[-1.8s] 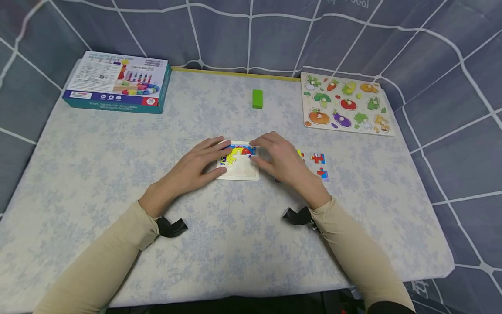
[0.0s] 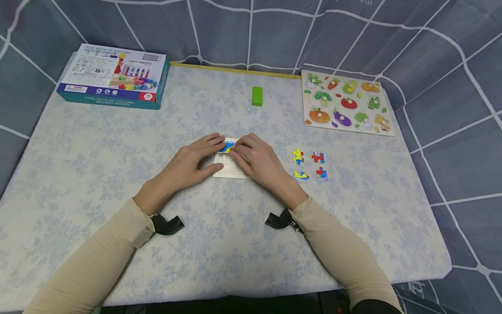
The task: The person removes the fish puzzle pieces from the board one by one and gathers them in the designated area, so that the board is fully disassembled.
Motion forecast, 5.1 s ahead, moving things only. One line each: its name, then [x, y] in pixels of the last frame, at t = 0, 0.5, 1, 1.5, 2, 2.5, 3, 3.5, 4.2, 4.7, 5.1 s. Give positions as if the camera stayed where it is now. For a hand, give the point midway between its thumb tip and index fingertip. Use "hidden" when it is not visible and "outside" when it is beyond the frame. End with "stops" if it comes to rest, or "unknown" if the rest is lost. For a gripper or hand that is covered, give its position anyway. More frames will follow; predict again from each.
yellow fish-eye puzzle piece: [226, 152] [226, 154] [225, 158] [225, 154] [225, 158] [226, 162] [249, 158] [276, 153] stops
right hand: [228, 153] [224, 156] [224, 160] [225, 156] [225, 162] [225, 164] [248, 160] [276, 154] [279, 156] [284, 151] [297, 152]

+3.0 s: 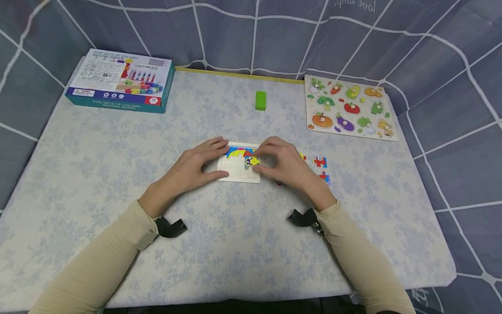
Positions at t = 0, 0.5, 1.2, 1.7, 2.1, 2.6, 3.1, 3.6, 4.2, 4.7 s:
yellow fish-eye puzzle piece: [252, 161] [279, 157] stops
right hand: [251, 163] [278, 158] [282, 160] [287, 154] [300, 156] [300, 157] [278, 151] [248, 155] stops

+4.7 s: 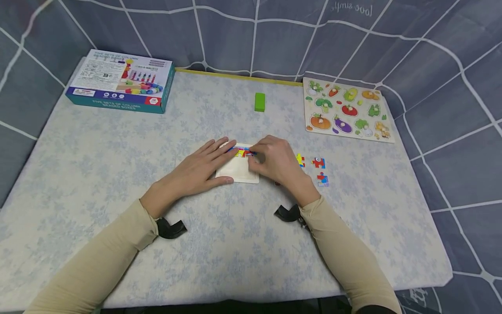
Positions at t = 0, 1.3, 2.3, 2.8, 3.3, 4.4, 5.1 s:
blue and red corner puzzle piece: [251, 153] [252, 158] [314, 142] [317, 144] [318, 144] hidden [316, 145]
right hand: [248, 154] [245, 160] [310, 144] [314, 145] [315, 145] [278, 148] [238, 153]

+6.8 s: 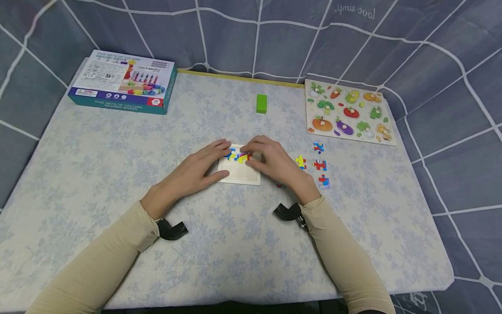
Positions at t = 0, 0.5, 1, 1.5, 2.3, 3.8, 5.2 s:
yellow, red and blue edge puzzle piece: [242, 158] [246, 160] [264, 153] [298, 143] [300, 146] stops
right hand: [240, 158] [242, 160] [264, 152] [298, 143] [301, 145] [243, 152] [233, 156]

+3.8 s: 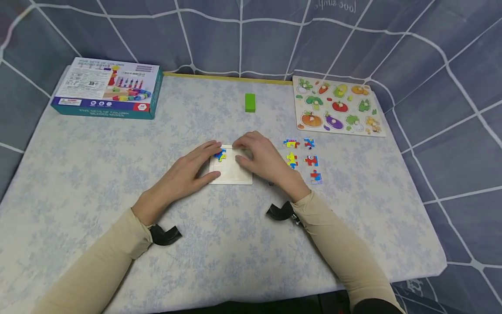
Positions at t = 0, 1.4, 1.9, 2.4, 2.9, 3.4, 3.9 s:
blue and yellow corner puzzle piece: [220, 155] [222, 159] [229, 156] [270, 139] [272, 143] stops
right hand: [232, 152] [222, 157] [231, 154] [270, 139] [271, 142] [271, 143] unknown

